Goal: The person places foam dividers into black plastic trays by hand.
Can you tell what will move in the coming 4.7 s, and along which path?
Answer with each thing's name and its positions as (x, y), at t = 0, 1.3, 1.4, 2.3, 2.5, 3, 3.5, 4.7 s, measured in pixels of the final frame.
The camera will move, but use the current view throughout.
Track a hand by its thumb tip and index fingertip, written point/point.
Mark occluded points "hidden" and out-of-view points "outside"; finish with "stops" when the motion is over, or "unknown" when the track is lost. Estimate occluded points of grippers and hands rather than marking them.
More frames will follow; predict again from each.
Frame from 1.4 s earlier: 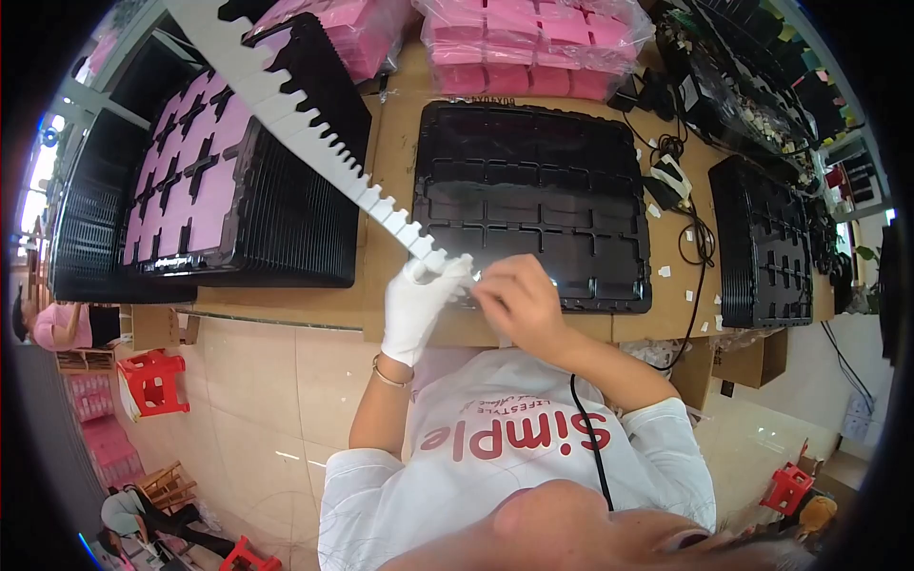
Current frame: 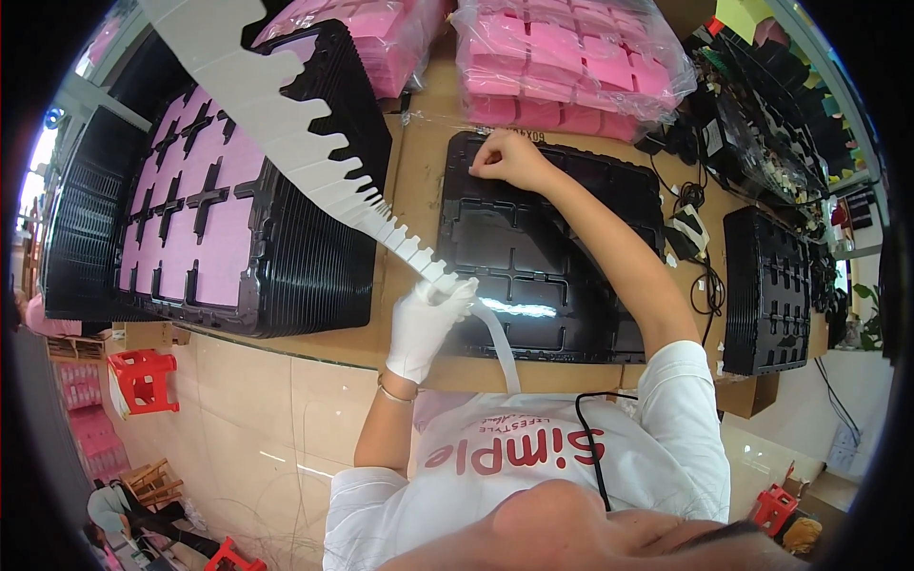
long white strip of adhesive tabs: (326, 183) (348, 206) (360, 206) (334, 215) (340, 199) (308, 209) (295, 212) (435, 177)
left hand: (471, 283)/(466, 282) (438, 312)/(431, 312) (440, 313)/(434, 315) (445, 313)/(435, 308) (480, 305)/(471, 306) (476, 279)/(469, 282) (474, 282)/(471, 286) (559, 311)/(542, 304)
right hand: (477, 171)/(479, 167) (471, 304)/(475, 298) (469, 306)/(476, 297) (507, 297)/(502, 293) (489, 329)/(490, 322) (624, 192)/(628, 191) (623, 179)/(631, 181) (573, 356)/(576, 355)

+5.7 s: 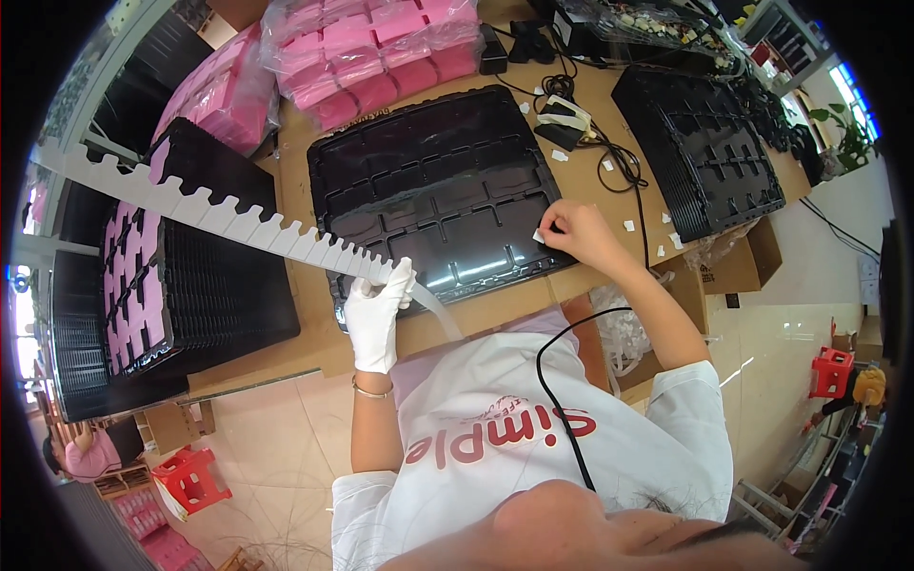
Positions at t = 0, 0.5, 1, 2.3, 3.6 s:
long white strip of adhesive tabs: (250, 228) (264, 229) (234, 223) (224, 256) (184, 234)
left hand: (405, 265)/(396, 264) (406, 266)/(398, 265) (402, 264)/(394, 266) (446, 364)/(438, 358) (345, 108)/(332, 103)
right hand: (542, 233)/(550, 229) (535, 230)/(543, 223) (534, 227)/(542, 223) (470, 37)/(456, 24) (409, 36)/(414, 29)

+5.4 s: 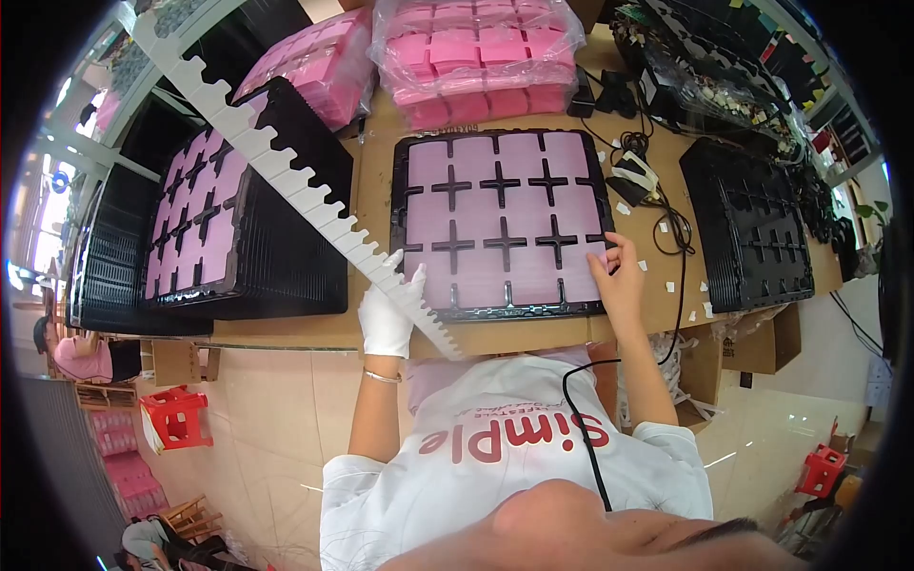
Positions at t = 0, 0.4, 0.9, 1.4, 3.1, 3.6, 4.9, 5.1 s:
long white strip of adhesive tabs: (293, 193) (293, 193) (293, 193) (293, 193) (293, 193) (311, 227) (298, 164) (302, 166)
black plastic tray: (503, 223) (503, 223) (503, 223) (505, 221) (197, 212) stops
pink foam divider sheet: (501, 220) (504, 219) (507, 221) (506, 219) (194, 211) stops
left hand: (423, 273)/(397, 256) (407, 200)/(394, 187) (436, 210)/(435, 190) (397, 291)/(392, 282) (422, 314)/(401, 277) (441, 302)/(439, 291) (433, 268)/(429, 277) (432, 267)/(431, 277)
right hand: (589, 258)/(608, 234) (607, 181)/(611, 169) (580, 195)/(577, 182) (612, 278)/(616, 241) (506, 287)/(500, 266) (457, 318)/(460, 315) (439, 159)/(446, 154) (438, 166)/(443, 162)

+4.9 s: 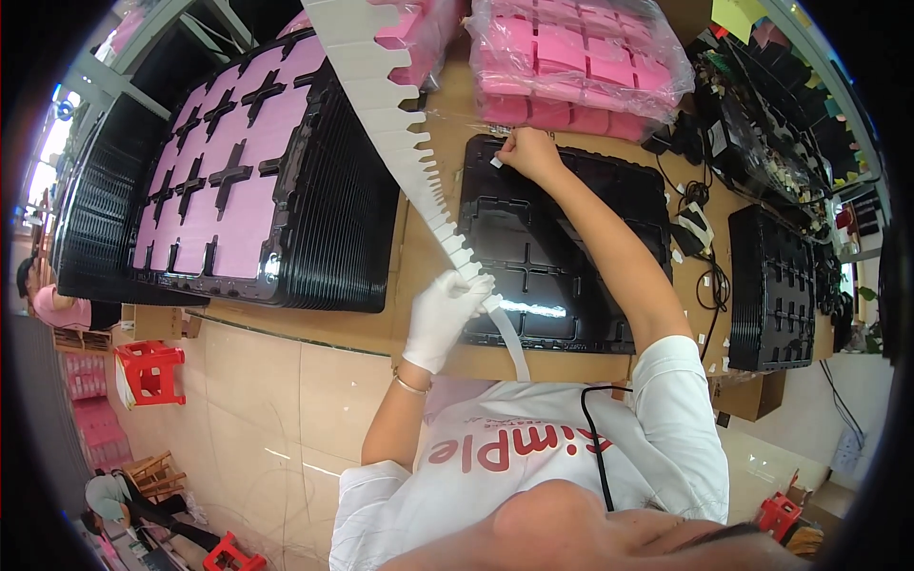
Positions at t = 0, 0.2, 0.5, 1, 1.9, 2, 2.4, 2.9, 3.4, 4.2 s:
long white strip of adhesive tabs: (397, 143) (401, 146) (363, 179) (352, 211) (378, 203) (375, 203) (434, 179) (369, 159) (360, 170) (478, 149)
small white adhesive tab: (497, 161) (496, 163) (533, 204) hidden hidden hidden hidden hidden hidden hidden
small white adhesive tab: hidden hidden hidden hidden hidden hidden hidden (630, 186) (631, 184) (592, 304)
left hand: (490, 282)/(482, 290) (489, 281)/(482, 290) (469, 281)/(466, 277) (453, 295)/(446, 285) (462, 301)/(456, 298) (461, 301)/(456, 296) (497, 281)/(497, 282) (481, 262)/(478, 262) (482, 268)/(479, 264) (557, 290)/(551, 281)
right hand: (499, 156)/(507, 153) (498, 163)/(502, 161) (528, 193)/(518, 191) (489, 315)/(492, 308) (493, 298)/(500, 295) (496, 301)/(502, 300) (515, 302)/(516, 298) (630, 187)/(632, 187) (632, 180)/(640, 184) (587, 289)/(579, 286)

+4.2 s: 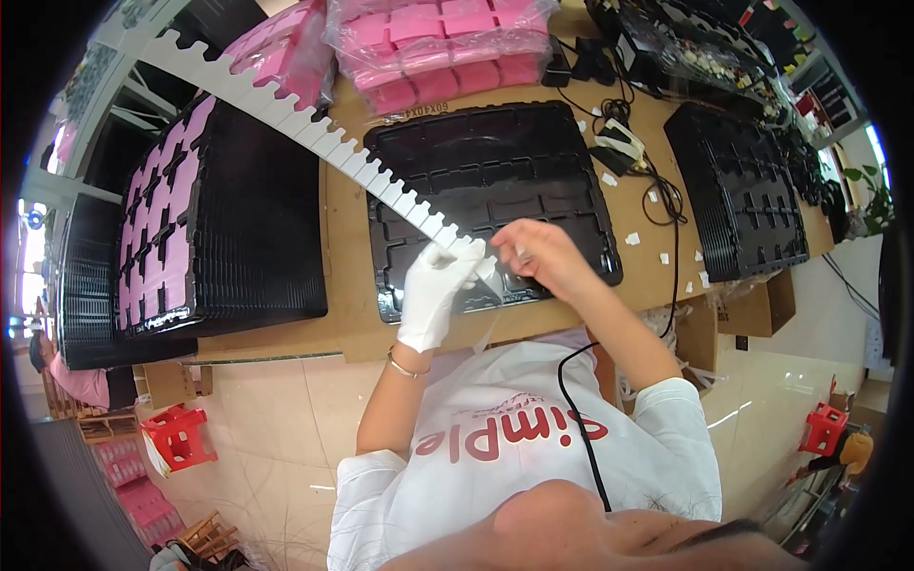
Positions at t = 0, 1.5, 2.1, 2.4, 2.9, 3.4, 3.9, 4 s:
long white strip of adhesive tabs: (326, 146) (309, 183) (275, 239) (254, 243) (224, 199) (233, 155) stops
pink foam divider sheet: hidden hidden (445, 12) (445, 12) (433, 13) outside (452, 20) (461, 35)
left hand: (475, 249)/(470, 242) (471, 275)/(464, 270) (445, 329)/(443, 321) (466, 364)/(479, 351) (358, 304)/(365, 294) (358, 306)/(358, 286) (381, 58)/(440, 60) (364, 66)/(420, 60)
right hand: (509, 239)/(503, 240) (644, 288)/(648, 287) (725, 320)/(730, 315) (581, 66)/(582, 52) (481, 38)/(488, 33) outside outside (558, 23)/(556, 25)

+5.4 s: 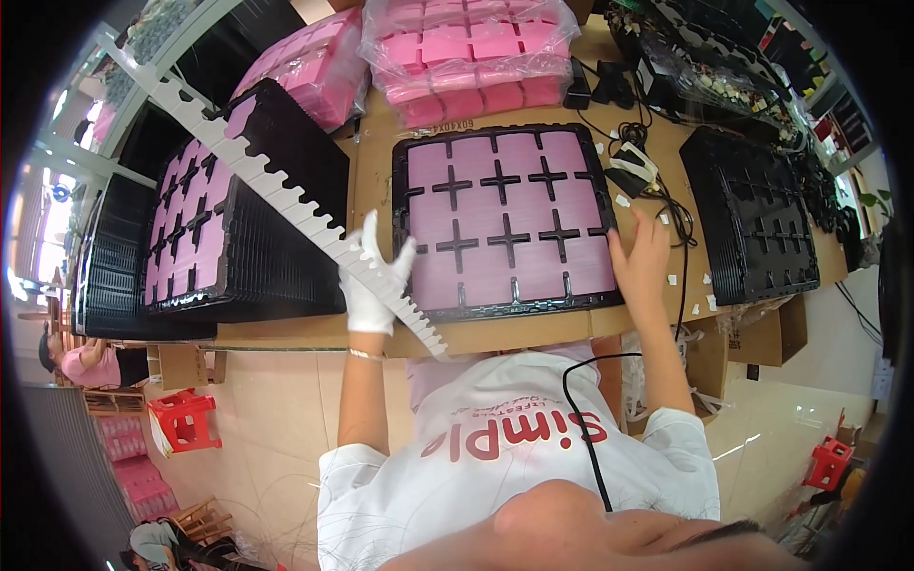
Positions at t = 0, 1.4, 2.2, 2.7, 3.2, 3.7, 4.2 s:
long white strip of adhesive tabs: (293, 204) (293, 204) (293, 204) (293, 204) (293, 204) (306, 193) (307, 154)
black plastic tray: (507, 217) (508, 219) (193, 187) (186, 212) stops
pink foam divider sheet: (506, 214) (508, 217) (189, 184) (183, 210) stops
left hand: (409, 240)/(377, 214) (407, 281)/(384, 258) (125, 267)/(126, 258) (238, 249)/(221, 209) (410, 307)/(386, 272) (433, 283)/(441, 280) (456, 279)/(453, 280)
right hand: (614, 227)/(628, 208) (606, 285)/(608, 250) (633, 266)/(630, 234) (632, 261)/(633, 233) (599, 261)/(602, 237) (470, 315)/(471, 309) (470, 303)/(473, 301)

